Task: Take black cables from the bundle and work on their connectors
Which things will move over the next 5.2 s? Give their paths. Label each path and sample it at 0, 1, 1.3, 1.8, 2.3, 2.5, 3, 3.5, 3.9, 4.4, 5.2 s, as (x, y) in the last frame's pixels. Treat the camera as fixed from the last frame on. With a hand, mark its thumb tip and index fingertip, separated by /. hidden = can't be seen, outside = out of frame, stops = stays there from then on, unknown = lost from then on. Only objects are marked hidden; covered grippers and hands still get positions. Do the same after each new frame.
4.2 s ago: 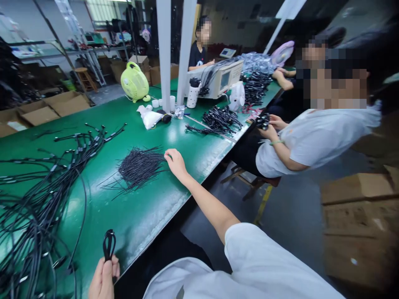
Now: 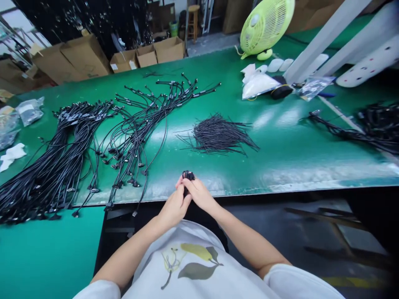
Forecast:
black cable with connectors: (188, 178) (336, 127) (334, 135) stops
black cable with connectors: hidden hidden (145, 169) (81, 196) (81, 138) (85, 202) (130, 170) (132, 171) (151, 183) (154, 192) (171, 210)
left hand: (192, 194)/(193, 184) (141, 182)/(141, 177) (150, 192)/(155, 180) (41, 263)/(56, 252) (50, 216)/(51, 221) (83, 202)/(95, 197) (85, 189)/(95, 181) (99, 189)/(110, 186) (140, 191)/(149, 199) (163, 197)/(165, 207) (175, 215)/(179, 222)
right hand: (184, 176)/(179, 185) (326, 115)/(333, 121) (211, 142)/(206, 135) (117, 148)/(117, 150) (120, 78)/(131, 79) (155, 163)/(163, 164) (177, 163)/(176, 161) unknown

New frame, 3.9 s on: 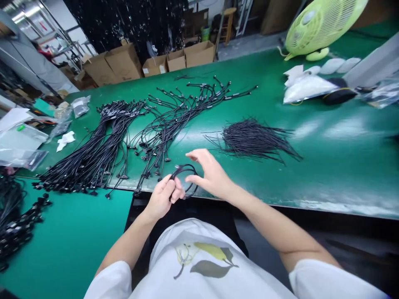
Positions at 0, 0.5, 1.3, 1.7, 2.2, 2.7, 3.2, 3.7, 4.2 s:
black cable with connectors: (185, 174) (185, 184) (201, 203) (198, 196) (199, 219) (206, 212) (220, 219) (212, 207) (211, 194)
left hand: (175, 180)/(181, 189) (194, 190)/(193, 201) (205, 208)/(207, 217) (205, 207)/(203, 211) (208, 208)/(208, 217) (212, 200)/(215, 210) (225, 204)/(225, 213) (215, 206)/(211, 216) (213, 194)/(211, 205)
right hand: (185, 174)/(188, 171) (190, 177)/(182, 180) (200, 162)/(191, 185) (200, 216)/(192, 194) (208, 205)/(211, 205) (214, 197)/(211, 197) (222, 200)/(220, 200) (214, 210)/(217, 208) (243, 150)/(238, 148)

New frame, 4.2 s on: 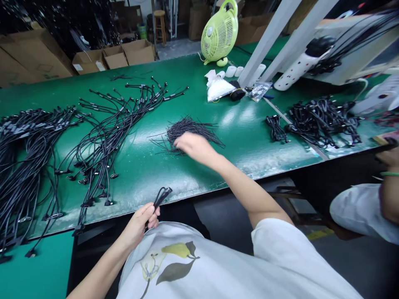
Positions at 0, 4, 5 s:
black cable with connectors: (158, 203) (140, 181) (173, 175)
left hand: (158, 204)/(161, 213) (136, 193)/(140, 181) (169, 191)/(168, 178)

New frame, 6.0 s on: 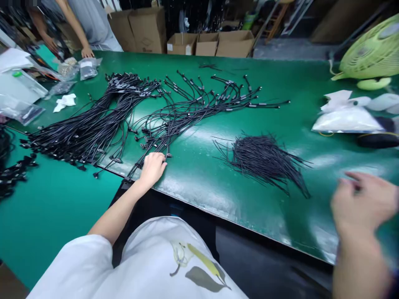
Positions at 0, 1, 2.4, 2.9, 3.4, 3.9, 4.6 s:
black cable with connectors: (167, 143) (146, 96) (165, 178) (166, 188) (169, 207) (172, 223) (186, 224)
left hand: (167, 163)/(167, 161) (104, 155)/(106, 155) (150, 190)/(156, 198) (153, 179)/(163, 189) (175, 221)/(173, 223) (172, 243)/(182, 237) (182, 212)/(195, 230)

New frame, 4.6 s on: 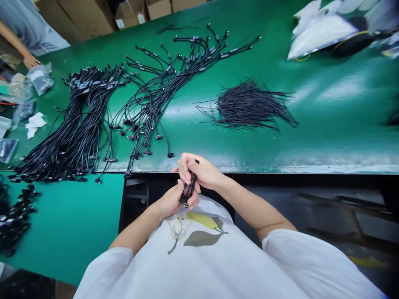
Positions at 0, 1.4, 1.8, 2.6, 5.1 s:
black cable with connectors: (188, 188) (174, 153) (173, 149) (181, 137) (185, 194)
left hand: (182, 180)/(199, 191) (168, 147)/(177, 150) (168, 145)/(178, 144) (182, 143)/(184, 148) (194, 187)/(192, 196)
right hand: (184, 159)/(183, 170) (179, 160)/(179, 162) (178, 160)/(178, 162) (183, 142)/(193, 151) unknown

